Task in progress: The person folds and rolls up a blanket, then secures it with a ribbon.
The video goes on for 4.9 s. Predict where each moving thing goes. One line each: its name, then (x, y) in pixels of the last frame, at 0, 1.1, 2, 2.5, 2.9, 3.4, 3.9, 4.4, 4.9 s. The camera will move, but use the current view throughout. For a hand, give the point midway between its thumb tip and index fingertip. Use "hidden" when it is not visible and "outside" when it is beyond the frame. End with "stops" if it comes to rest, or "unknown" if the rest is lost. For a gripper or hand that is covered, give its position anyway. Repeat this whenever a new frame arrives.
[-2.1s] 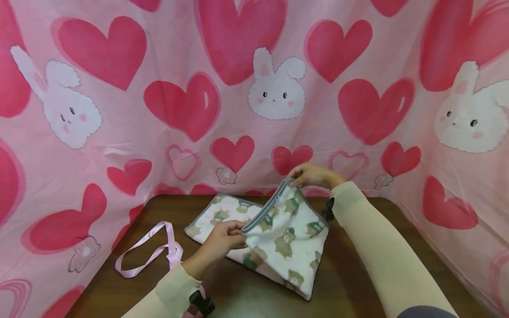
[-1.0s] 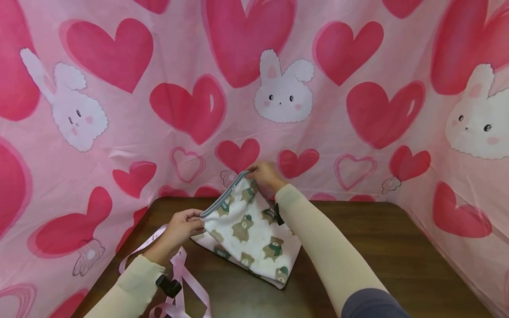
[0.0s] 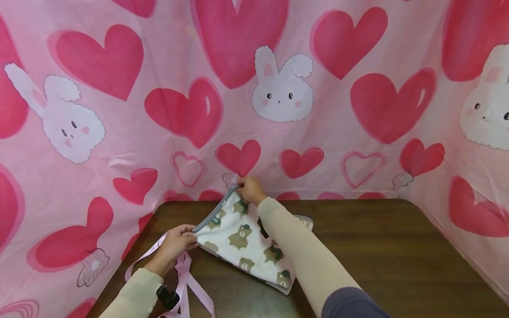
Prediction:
white bear-print blanket: (247, 239) (250, 243) (255, 242) (259, 243) (254, 241) stops
left hand: (195, 236) (198, 234) (196, 235) (214, 244) (256, 277) (284, 299) (285, 300) (284, 298) (284, 295)
right hand: (235, 190) (249, 209) (299, 227) (304, 224) (305, 225) (303, 227) (302, 225) (311, 229) (308, 232)

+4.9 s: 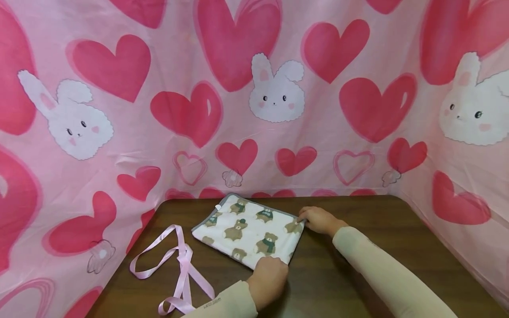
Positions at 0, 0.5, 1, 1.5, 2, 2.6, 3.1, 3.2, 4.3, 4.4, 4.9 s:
white bear-print blanket: (251, 231) (254, 231) (264, 232) (275, 237) (278, 242) (276, 248) (277, 252) (276, 253) (281, 227) (281, 227) (280, 260)
left hand: (280, 281) (271, 280) (268, 277) (264, 276) (255, 283) (242, 280) (239, 293) (239, 293) (241, 231) (242, 229) (236, 293)
right hand: (303, 225) (308, 228) (321, 241) (333, 260) (335, 283) (323, 304) (323, 311) (320, 311) (319, 234) (321, 235) (337, 299)

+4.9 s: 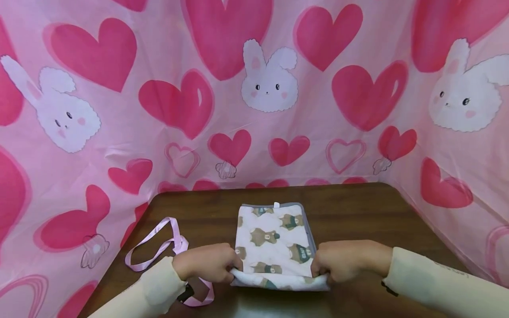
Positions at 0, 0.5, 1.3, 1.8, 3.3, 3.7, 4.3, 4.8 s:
left hand: (232, 283) (235, 295) (236, 286) (238, 283) (245, 278) (243, 271) (241, 268) (249, 284)
right hand: (330, 284) (328, 289) (315, 273) (316, 276) (315, 285) (311, 273) (311, 271) (307, 280)

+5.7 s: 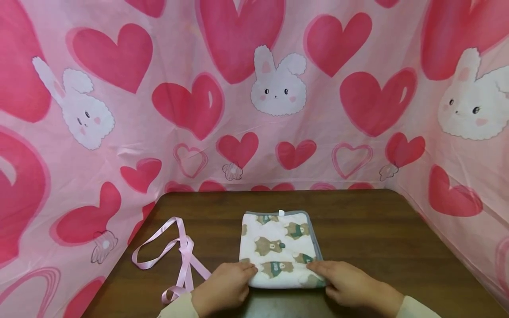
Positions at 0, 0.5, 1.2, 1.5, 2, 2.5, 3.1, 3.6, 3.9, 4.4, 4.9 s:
left hand: (251, 282) (250, 270) (245, 254) (246, 255) (248, 258) (247, 257) (247, 249) (246, 248) (246, 249) (248, 253) (246, 262)
right hand: (317, 280) (320, 270) (319, 255) (321, 254) (320, 254) (316, 253) (316, 244) (315, 249) (315, 248) (315, 252) (321, 262)

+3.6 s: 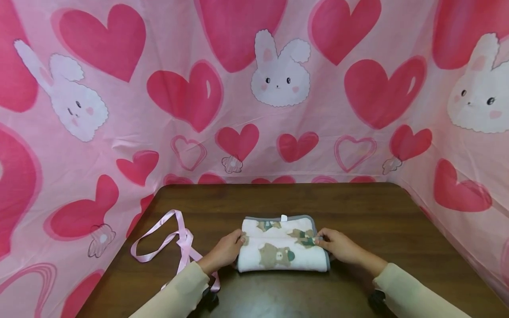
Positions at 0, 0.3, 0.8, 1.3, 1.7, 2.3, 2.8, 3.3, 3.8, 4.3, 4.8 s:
white bear-print blanket: (282, 245) (282, 244) (282, 246) (282, 244) (283, 243) (283, 245) (284, 247) (286, 248) (288, 254) stops
left hand: (245, 243) (245, 244) (247, 249) (245, 258) (249, 255) (249, 252) (247, 246) (251, 242) (254, 252) (253, 241) (272, 247)
right hand: (315, 245) (315, 244) (316, 248) (321, 259) (319, 253) (319, 250) (320, 246) (319, 240) (320, 243) (316, 239) (308, 246)

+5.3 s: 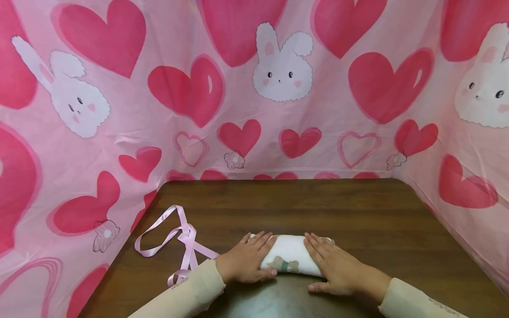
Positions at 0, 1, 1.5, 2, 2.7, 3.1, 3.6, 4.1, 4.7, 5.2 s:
white bear-print blanket: (289, 254) (294, 261) (291, 265) (292, 263) (290, 258) (287, 248) (290, 247) stops
left hand: (277, 255) (267, 259) (265, 277) (270, 284) (277, 288) (276, 276) (280, 278) (283, 278) (282, 282) (282, 283)
right hand: (308, 265) (324, 245) (316, 238) (306, 230) (291, 221) (287, 213) stops

